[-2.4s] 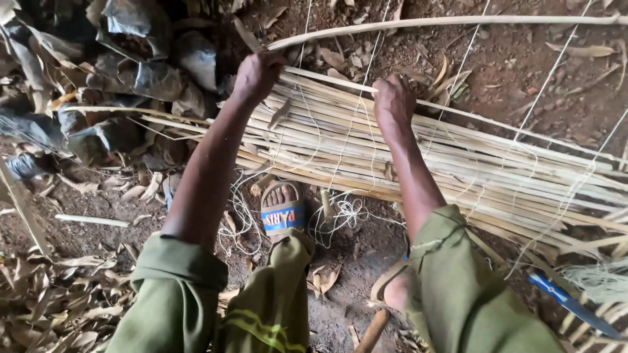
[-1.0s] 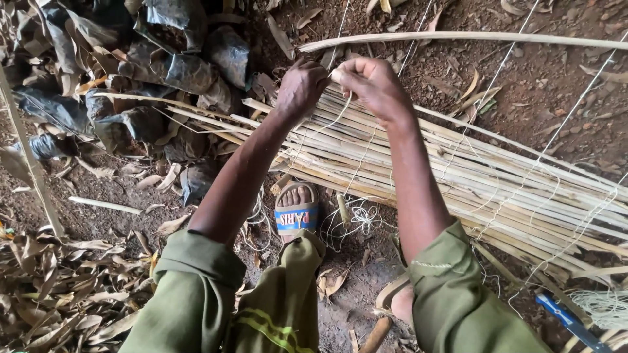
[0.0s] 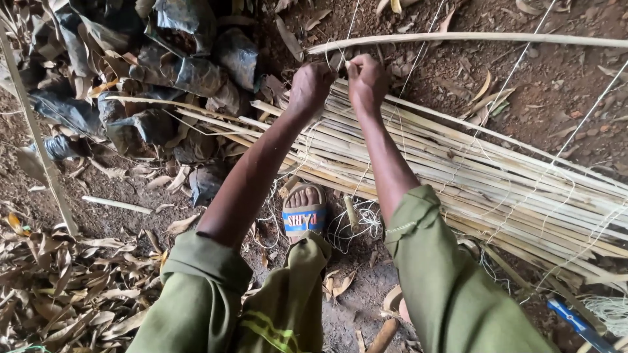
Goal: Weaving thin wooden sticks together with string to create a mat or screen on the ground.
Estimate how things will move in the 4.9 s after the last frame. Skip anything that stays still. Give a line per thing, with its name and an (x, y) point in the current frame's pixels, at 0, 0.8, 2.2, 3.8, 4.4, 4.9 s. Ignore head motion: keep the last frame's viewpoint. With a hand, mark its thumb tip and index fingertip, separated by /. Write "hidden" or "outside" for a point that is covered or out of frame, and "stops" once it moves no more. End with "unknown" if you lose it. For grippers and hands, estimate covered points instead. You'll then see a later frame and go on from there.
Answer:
white binding string: (339, 59) (336, 65) (341, 69) (424, 114) (435, 88) (392, 107)
left hand: (333, 72)/(330, 89) (337, 70)/(331, 90) (332, 76)/(331, 93) (320, 74)/(320, 88) stops

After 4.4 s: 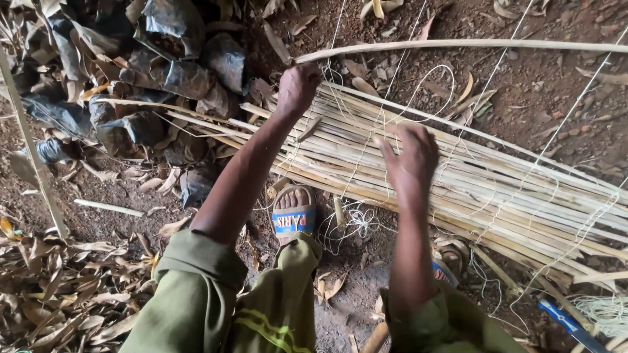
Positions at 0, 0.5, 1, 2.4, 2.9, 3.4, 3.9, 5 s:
thin pale wooden stick: (476, 132) (470, 133) (479, 134) (473, 131) (469, 130) (471, 129) (473, 137) (464, 139)
white binding string: (427, 88) (384, 107) (445, 163) (373, 109) (356, 110) (354, 114) (340, 121) (300, 149)
left hand: (311, 74)/(318, 84) (310, 75)/(317, 89) (310, 74)/(319, 85) (309, 72)/(314, 86) (310, 74)/(316, 88) (307, 74)/(316, 85) (314, 67)/(317, 79) (253, 114)/(316, 93)
right hand: (377, 143)/(387, 133) (375, 126)/(370, 128) unknown

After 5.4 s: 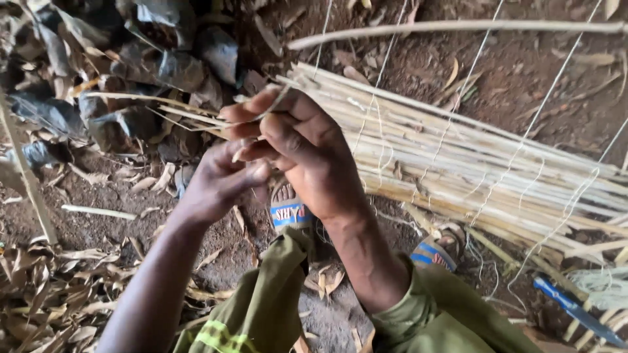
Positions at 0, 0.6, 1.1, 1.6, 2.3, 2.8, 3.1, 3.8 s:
white binding string: (265, 113) (170, 186) (186, 207) (209, 228) (206, 202) stops
tangled white binding string: (348, 207) (348, 207) (348, 207) (348, 207) (364, 205) (401, 179) (377, 177) (373, 176)
right hand: (268, 129)/(250, 109) (228, 151)/(217, 144) (188, 222)/(181, 213) (318, 168)/(307, 163) (369, 137)/(368, 132) (407, 103)/(399, 102) (392, 90)/(393, 87) (366, 78)/(373, 81)

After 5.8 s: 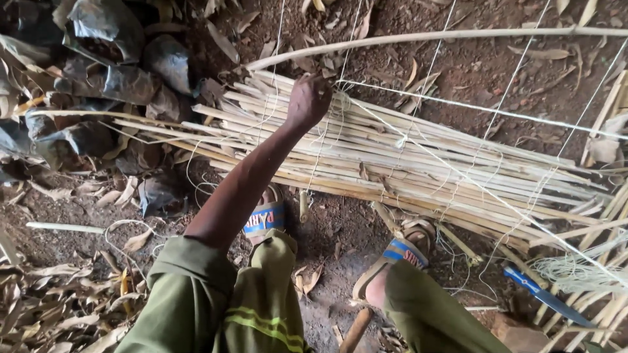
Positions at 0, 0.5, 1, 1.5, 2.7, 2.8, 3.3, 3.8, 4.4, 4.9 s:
tangled white binding string: (461, 147) (348, 101) (344, 100) (348, 96) (346, 101) (349, 100) (359, 193) (336, 265) (338, 249) (337, 254)
left hand: (330, 88)/(328, 94) (332, 94)/(333, 94) (334, 92)/(335, 93) (335, 93)/(336, 91) (337, 92)/(337, 91) (336, 93)/(336, 92) (324, 82)/(325, 99) (321, 73)/(318, 97) (332, 91)/(332, 91) (330, 95)/(331, 96)
right hand: (581, 236)/(557, 188) (395, 242)/(393, 208) (343, 98)/(345, 93) (340, 89)/(343, 87) (341, 94)/(343, 90) (342, 89)/(345, 87) (371, 212)/(367, 216) (348, 199)/(351, 210) (345, 106)/(338, 105) (330, 154)/(320, 150)

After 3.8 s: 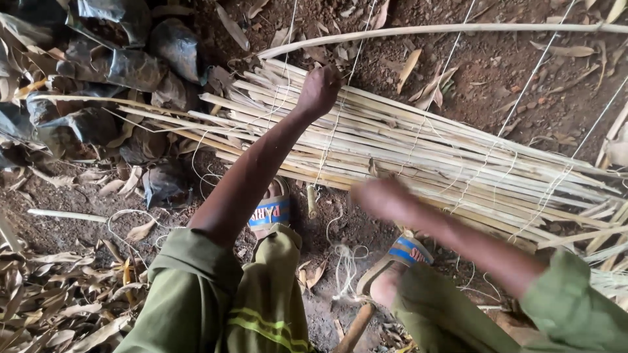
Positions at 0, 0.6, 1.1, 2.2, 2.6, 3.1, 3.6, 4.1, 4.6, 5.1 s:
tangled white binding string: (346, 265) (349, 249) (347, 252) (354, 255) stops
white binding string: (451, 172) (451, 172) (451, 172) (451, 172) (477, 170) (475, 145) (472, 168) (464, 169) (471, 163) (470, 160)
small brown dry leaf: (373, 168) (373, 168) (373, 168) (373, 168) (373, 168) (373, 168) (373, 168) (381, 181) hidden hidden
left hand: (336, 67)/(332, 91) (346, 85)/(346, 85) (344, 90)/(345, 90) (344, 89)/(343, 90) (348, 99)/(350, 96) (408, 132)/(400, 127) (420, 112)/(410, 116) (397, 178)/(392, 181) (362, 194)/(358, 196) (367, 201)/(364, 199)
right hand: (361, 198)/(364, 209) (361, 103)/(354, 100) (343, 152)/(333, 146) (340, 165)/(342, 169) (474, 170)/(476, 158) (462, 141)/(457, 150) (460, 160)/(457, 167) (454, 163)/(448, 158) (461, 163)/(452, 162) (461, 158)/(455, 152)

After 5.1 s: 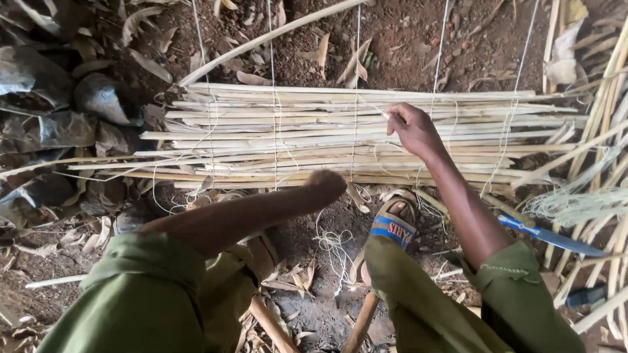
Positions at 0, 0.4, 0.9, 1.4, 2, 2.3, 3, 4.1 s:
white binding string: (385, 117) (390, 114) (381, 110) (386, 115) (387, 105) (366, 91) (358, 83) (373, 78)
long yellowish dry leaf: (323, 51) (323, 51) (323, 51) (304, 47) (317, 43) stops
left hand: (335, 189)/(332, 188) (319, 226)/(330, 213) (350, 97)/(356, 89) (325, 60)/(336, 66) (329, 72)/(340, 66) (358, 103)/(355, 96) (353, 99)/(353, 101) (352, 100)/(352, 100)
right hand: (390, 120)/(386, 116) (397, 116)/(391, 116) (386, 109)/(380, 112) (387, 117)/(387, 124) (391, 110)/(388, 110) (376, 89)/(370, 89) (363, 82)/(365, 81) (388, 75)/(382, 81)

